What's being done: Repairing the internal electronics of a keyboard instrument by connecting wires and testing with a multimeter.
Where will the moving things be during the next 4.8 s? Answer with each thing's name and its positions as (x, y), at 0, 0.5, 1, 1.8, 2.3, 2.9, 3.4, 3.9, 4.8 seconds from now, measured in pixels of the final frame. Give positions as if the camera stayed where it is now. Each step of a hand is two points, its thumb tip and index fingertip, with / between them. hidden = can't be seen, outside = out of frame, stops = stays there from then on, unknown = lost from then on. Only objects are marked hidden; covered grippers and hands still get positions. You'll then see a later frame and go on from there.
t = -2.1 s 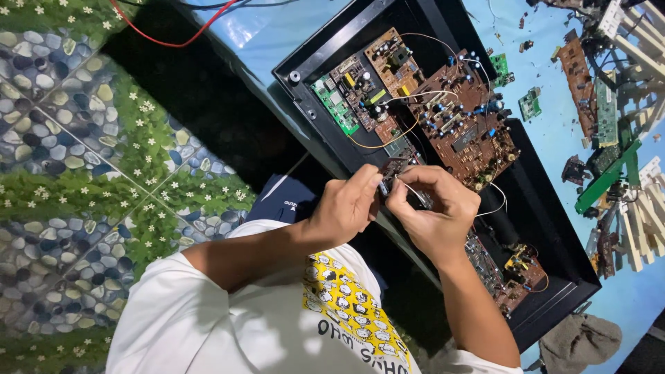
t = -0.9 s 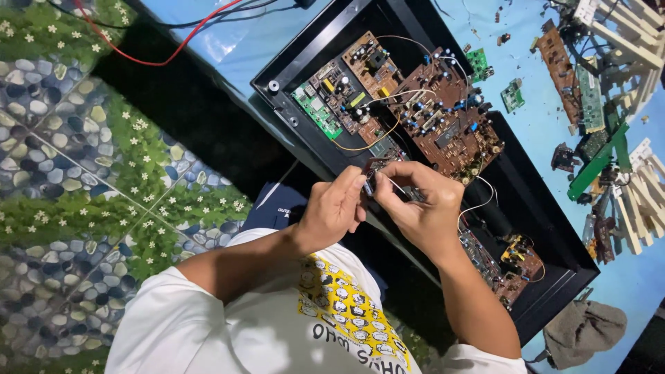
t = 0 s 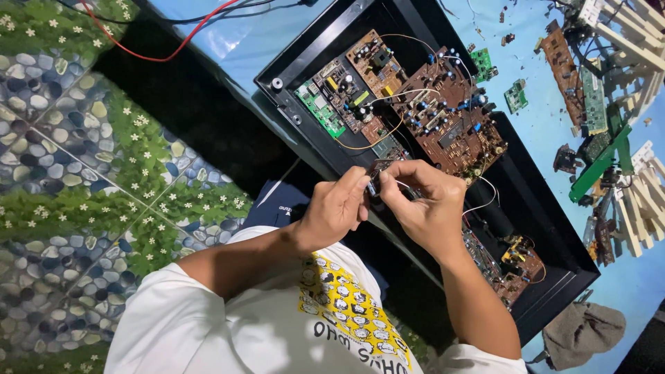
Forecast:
small brown circuit board: (377, 173) (379, 174) (382, 172) (384, 172) (385, 177) stops
thin white wire: (406, 188) (407, 188) (410, 187) (412, 188) (415, 189) (416, 191) (414, 189) (418, 193) (420, 193)
left hand: (365, 178)/(374, 192) (367, 178)/(375, 193) (368, 176)/(375, 194) (371, 176)/(379, 193) (376, 181)/(388, 179) (379, 187)/(389, 174) (380, 188)/(390, 175) (379, 190)/(389, 177) (373, 181)/(381, 213)

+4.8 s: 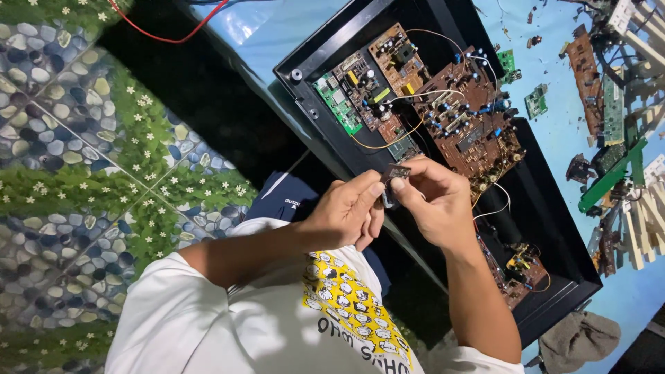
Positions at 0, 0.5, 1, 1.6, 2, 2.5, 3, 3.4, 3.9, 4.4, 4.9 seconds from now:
small brown circuit board: (394, 181) (382, 169) (378, 159) (375, 159) (375, 159) (375, 155) (373, 157) (376, 155) (378, 151) (380, 150) (372, 143)
thin white wire: (424, 194) (420, 182) (429, 172) (436, 177) (430, 176) (422, 151) (411, 151) (404, 153) (397, 154) (394, 159) (387, 157)
left hand: (378, 183)/(385, 214) (361, 167)/(382, 183) (358, 162)/(377, 177) (358, 161)/(375, 180) (357, 161)/(376, 178) (357, 161)/(377, 173) (358, 160)/(375, 179) (359, 160)/(377, 183) (361, 159)/(377, 186) (361, 157)/(376, 186) (357, 149)/(373, 181)
right hand: (392, 180)/(394, 178) (393, 176)/(394, 167) (412, 158)/(413, 152) (420, 162)/(420, 157) (411, 164)/(412, 155) (428, 158)/(417, 145) (415, 154)/(410, 146) (408, 156)/(403, 147) (405, 159)/(400, 149) (402, 162)/(399, 152) (394, 162)/(395, 156)

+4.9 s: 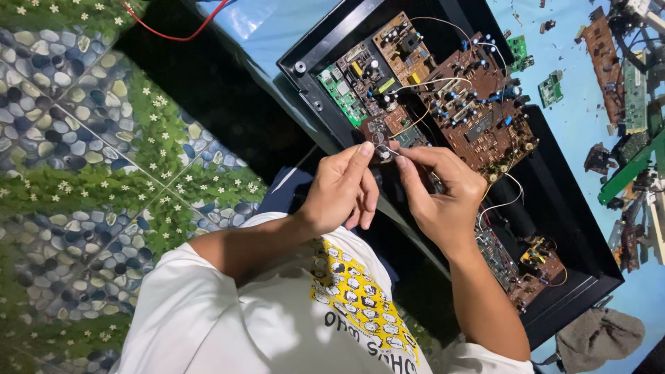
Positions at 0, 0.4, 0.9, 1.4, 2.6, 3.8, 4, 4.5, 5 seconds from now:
small brown circuit board: (378, 138) (375, 137) (374, 137) (375, 141) (375, 140) (382, 153) stops
right hand: (401, 158)/(401, 152) (399, 157)/(398, 153) (396, 158)/(391, 157) (396, 159)/(391, 160) (386, 162)/(391, 143) (390, 166)/(389, 158) (394, 163)/(392, 159) (399, 160)/(398, 155) (393, 165)/(397, 159)

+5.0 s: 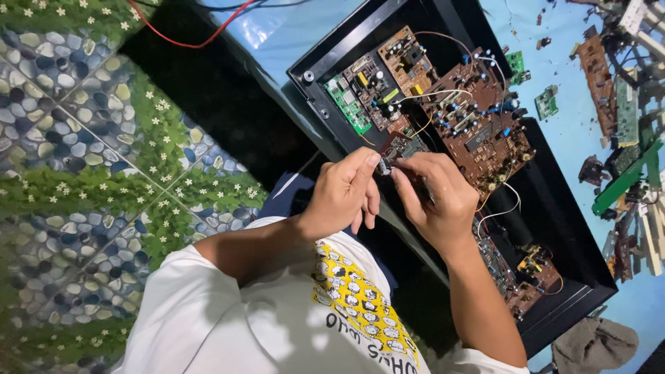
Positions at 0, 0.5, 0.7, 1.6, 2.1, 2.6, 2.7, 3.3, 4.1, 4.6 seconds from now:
left hand: (370, 157)/(386, 180) (366, 155)/(384, 171) (365, 156)/(384, 168) (372, 160)/(392, 165) (376, 163)/(391, 175) (376, 163)/(390, 177) (376, 164)/(391, 178) (376, 164)/(389, 180) (381, 167)/(395, 176) (383, 169)/(399, 173)

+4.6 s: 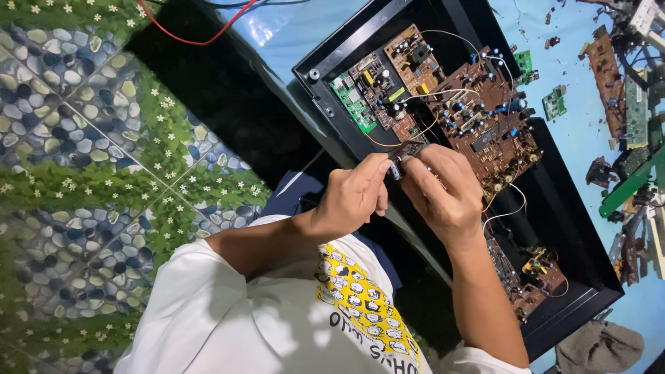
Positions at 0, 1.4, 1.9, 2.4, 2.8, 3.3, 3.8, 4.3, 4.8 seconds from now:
thin white wire: hidden (428, 174) (423, 167) (421, 169) (423, 179) (422, 180) (421, 181) (418, 182) (414, 182)
right hand: (408, 163)/(407, 164) (416, 158)/(414, 165) (415, 155)/(417, 155) (410, 158)/(413, 162) (409, 162)/(413, 169) (407, 163)/(410, 170) stops

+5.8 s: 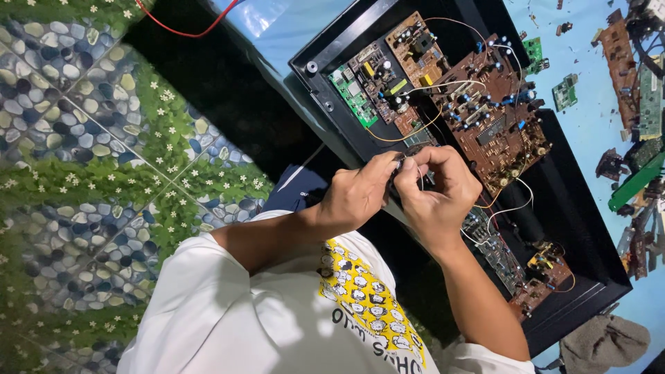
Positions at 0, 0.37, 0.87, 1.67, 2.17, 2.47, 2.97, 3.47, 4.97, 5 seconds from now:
thin white wire: (421, 181) (423, 178) (422, 179) (419, 179) (431, 172) (444, 193) (467, 229) hidden hidden hidden
left hand: (395, 165)/(408, 157) (396, 167)/(408, 155) (393, 166)/(412, 156) (393, 165)/(410, 156) (384, 164)/(401, 157) (364, 156)/(381, 139) (383, 166)/(390, 150) (385, 166)/(391, 148) (390, 162)/(386, 142) (390, 162)/(386, 143)
right hand: (410, 154)/(412, 162) (413, 155)/(414, 160) (413, 154)/(417, 159) (410, 157)/(415, 163) (420, 154)/(424, 154) (410, 156)/(412, 150) (413, 155)/(423, 142) (414, 150)/(414, 141) stops

